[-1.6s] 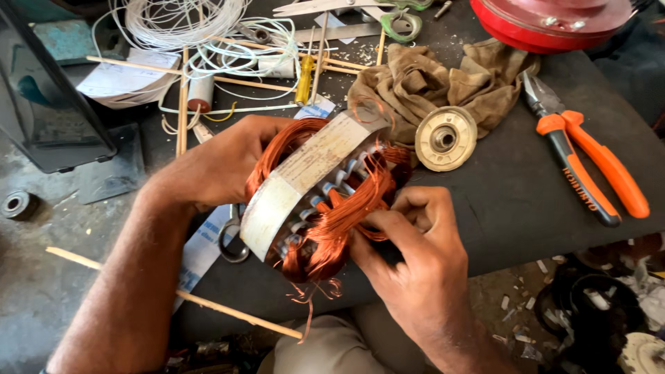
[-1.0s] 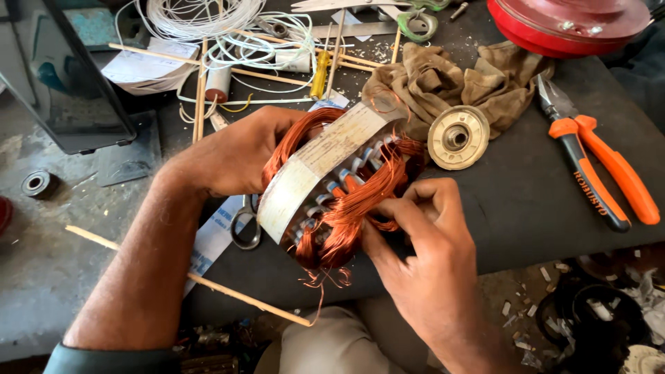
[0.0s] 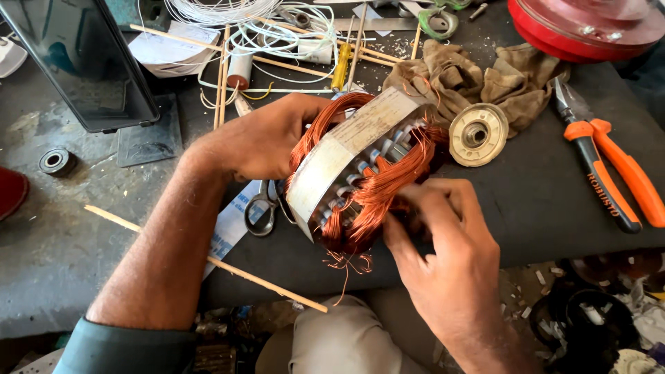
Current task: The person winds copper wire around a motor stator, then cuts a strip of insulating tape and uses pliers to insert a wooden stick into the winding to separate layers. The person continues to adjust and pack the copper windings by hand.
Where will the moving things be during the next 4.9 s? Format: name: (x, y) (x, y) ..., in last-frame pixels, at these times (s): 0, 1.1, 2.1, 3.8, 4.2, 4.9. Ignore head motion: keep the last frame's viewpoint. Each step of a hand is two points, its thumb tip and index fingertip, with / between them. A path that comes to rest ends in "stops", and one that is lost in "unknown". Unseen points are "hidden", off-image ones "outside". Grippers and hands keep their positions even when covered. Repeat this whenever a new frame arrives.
motor stator with copper windings: (359, 169) (369, 171) (325, 190) (301, 169) (337, 181) (343, 180)
left hand: (338, 180)/(359, 133) (330, 204)/(364, 147) (293, 169)/(330, 122) (271, 127)/(270, 104) (310, 179)/(336, 118) (325, 185)/(350, 137)
right hand: (388, 220)/(403, 193) (396, 227)/(401, 204) (369, 236)/(377, 218) (370, 226)/(363, 213) (373, 229)/(381, 210) (376, 225)/(384, 211)

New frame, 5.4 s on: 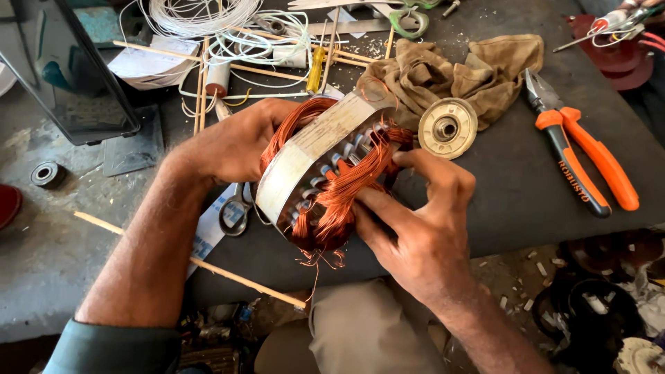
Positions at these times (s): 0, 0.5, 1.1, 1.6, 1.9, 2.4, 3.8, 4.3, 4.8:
left hand: (307, 176)/(325, 132) (320, 173)/(341, 111) (317, 172)/(340, 103) (314, 176)/(338, 106) (314, 179)/(337, 101) (310, 174)/(335, 115) (306, 183)/(325, 128) (304, 172)/(318, 123) (311, 179)/(334, 128)
right hand: (358, 212)/(360, 188) (360, 219)/(355, 193) (358, 209)/(366, 194) (361, 215)/(368, 204) (358, 211)/(363, 193) (354, 212)/(361, 192) (356, 214)/(357, 194) (365, 217)/(365, 199) (368, 222)/(362, 202)

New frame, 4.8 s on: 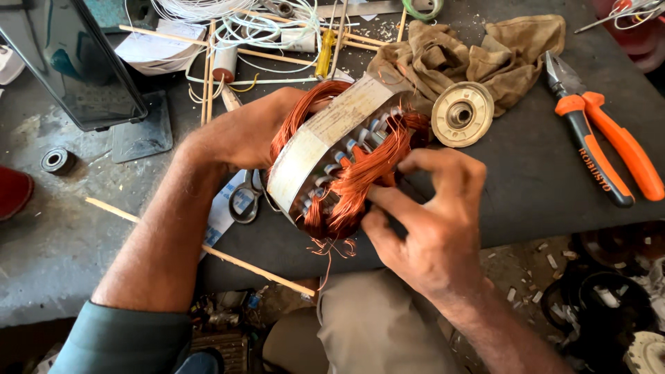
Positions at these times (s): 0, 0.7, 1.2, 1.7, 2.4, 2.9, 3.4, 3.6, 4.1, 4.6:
motor stator with copper windings: (344, 155) (335, 162) (347, 151) (374, 146) stops
long thin wooden stick: (204, 247) (204, 247) (204, 247) (204, 247) (184, 221) (163, 167) stops
steel scissors with metal handles: (248, 185) (248, 185) (248, 185) (248, 185) (248, 185) (217, 169) (229, 243) (229, 246) (280, 293) (259, 350)
long white and blue insulating strip: (226, 201) (226, 201) (226, 201) (267, 189) (245, 179) (249, 182) (256, 213) (255, 210) (256, 200) (262, 199)
left hand: (319, 166)/(342, 113) (321, 168)/(350, 97) (141, 168)/(111, 143) (164, 284)/(171, 314) (125, 298)/(158, 291) (132, 294)/(162, 283) (127, 295)/(157, 282) (128, 295)/(159, 284) (124, 291)/(160, 273) (136, 291)/(157, 273)
right hand: (378, 210)/(372, 189) (370, 216)/(369, 192) (393, 212)/(408, 179) (203, 304)/(203, 278) (171, 335)/(171, 273) (238, 234)/(233, 212) (213, 299)/(243, 269) (218, 319)/(259, 301) (263, 368)/(279, 355) outside

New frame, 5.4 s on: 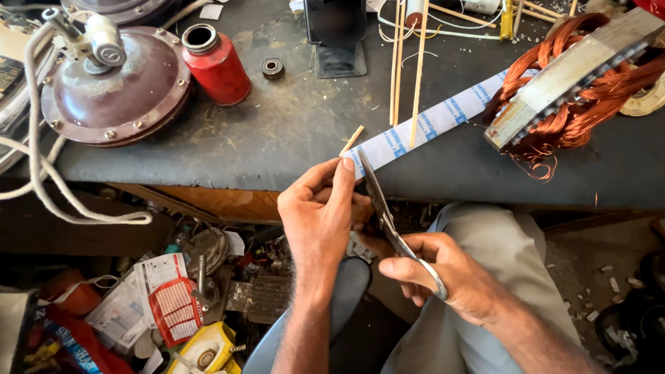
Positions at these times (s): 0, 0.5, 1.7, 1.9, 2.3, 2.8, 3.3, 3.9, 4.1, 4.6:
steel scissors with metal handles: (387, 220) (385, 218) (383, 217) (382, 217) (380, 211) (380, 205) (391, 220) (416, 221) stops
long white and blue insulating strip: (434, 122) (433, 122) (434, 122) (433, 121) (431, 112) (430, 107) (429, 106) (435, 113) stops
small piece of white and blue insulating strip: hidden hidden hidden hidden hidden hidden hidden (372, 180) (383, 192) (387, 197)
left hand: (348, 162)/(351, 160) (348, 162)/(351, 158) (346, 162)/(351, 161) (345, 162)/(350, 161) (343, 163)/(350, 163) (339, 163)/(347, 164) (337, 167)/(344, 158) (362, 188)/(366, 173) (373, 198)/(374, 180) (380, 201)/(388, 183)
right hand: (388, 264)/(388, 276) (392, 264)/(395, 277) (390, 267)/(393, 275) (389, 266)/(394, 274) (381, 257)/(379, 265) (383, 251)/(384, 260) (394, 269)/(402, 282) (424, 271)/(422, 294) (428, 274)/(422, 298) (421, 266)/(417, 285)

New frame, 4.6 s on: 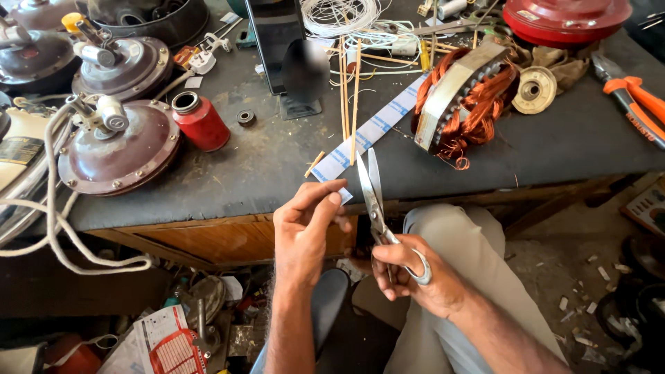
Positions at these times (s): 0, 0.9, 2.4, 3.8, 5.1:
steel scissors with metal handles: (375, 214) (375, 214) (379, 206) (354, 129) (354, 129)
small piece of white and blue insulating strip: (344, 195) (341, 188) (355, 196) (555, 279) (461, 287)
left hand: (338, 199)/(343, 184) (327, 189)/(325, 168) (351, 198)/(347, 179) (547, 287)/(566, 243) (459, 306)/(459, 275)
right hand: (382, 249)/(384, 269) (376, 255)/(374, 264) (380, 249)/(377, 256) (578, 291)/(591, 277) (520, 355)/(524, 333)

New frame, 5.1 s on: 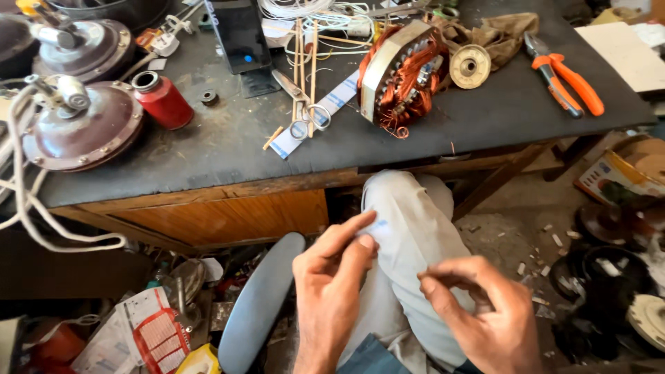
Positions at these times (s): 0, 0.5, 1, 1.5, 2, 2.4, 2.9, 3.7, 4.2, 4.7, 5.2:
motor stator with copper windings: (401, 76) (401, 76) (401, 76) (401, 76) (401, 76) (401, 76) (401, 76) (401, 76) (401, 76) (392, 74) (387, 87)
small piece of white and blue insulating strip: (376, 228) (471, 290) (527, 332) (539, 332) (539, 341) (535, 337) (520, 329) (520, 325) (480, 277) (414, 89) hidden
left hand: (373, 242)/(377, 218) (477, 313)/(480, 274) (517, 342)/(526, 317) (545, 358)/(538, 316) outside/(543, 343) (545, 365)/(546, 343) (535, 355)/(525, 347) (531, 345)/(526, 337) (478, 269)/(473, 265) (360, 73)/(363, 55) (372, 86)/(376, 74)
right hand: (430, 286)/(435, 268) (495, 306)/(489, 278) (532, 346)/(541, 314) (550, 348)/(552, 326) (546, 357)/(533, 330) (540, 350)/(525, 328) (534, 349)/(508, 330) (525, 348)/(507, 326) (485, 293)/(479, 283) (418, 100)/(421, 85) (409, 115)/(412, 98)

